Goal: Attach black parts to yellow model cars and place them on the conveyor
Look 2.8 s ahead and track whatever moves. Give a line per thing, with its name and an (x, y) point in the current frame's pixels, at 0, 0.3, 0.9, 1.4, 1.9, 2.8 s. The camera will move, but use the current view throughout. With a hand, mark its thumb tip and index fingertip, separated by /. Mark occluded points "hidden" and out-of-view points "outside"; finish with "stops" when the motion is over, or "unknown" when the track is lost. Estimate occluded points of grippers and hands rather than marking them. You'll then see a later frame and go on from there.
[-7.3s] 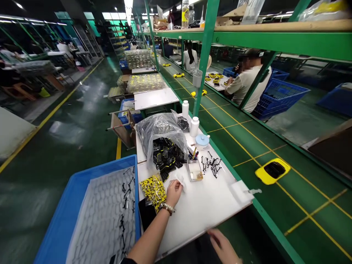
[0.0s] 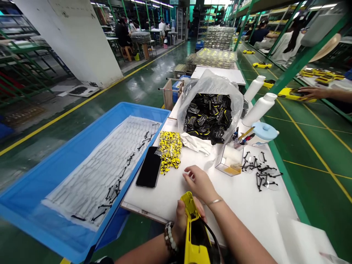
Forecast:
yellow model car: (197, 235) (191, 234) (205, 239) (209, 240) (211, 244) (207, 236)
tiny yellow and black car part: hidden (176, 167) (207, 208) (209, 199) (209, 202) (207, 212)
left hand: (177, 199)/(203, 215) (171, 197)/(200, 211) (189, 196)/(201, 204) (193, 195)/(207, 201) (195, 197)/(209, 209) (192, 207)/(212, 214)
right hand: (183, 174)/(185, 172) (174, 167)/(177, 166) (210, 205)/(208, 210) (207, 202)/(212, 198) (208, 207)/(211, 202) (209, 209)/(215, 224)

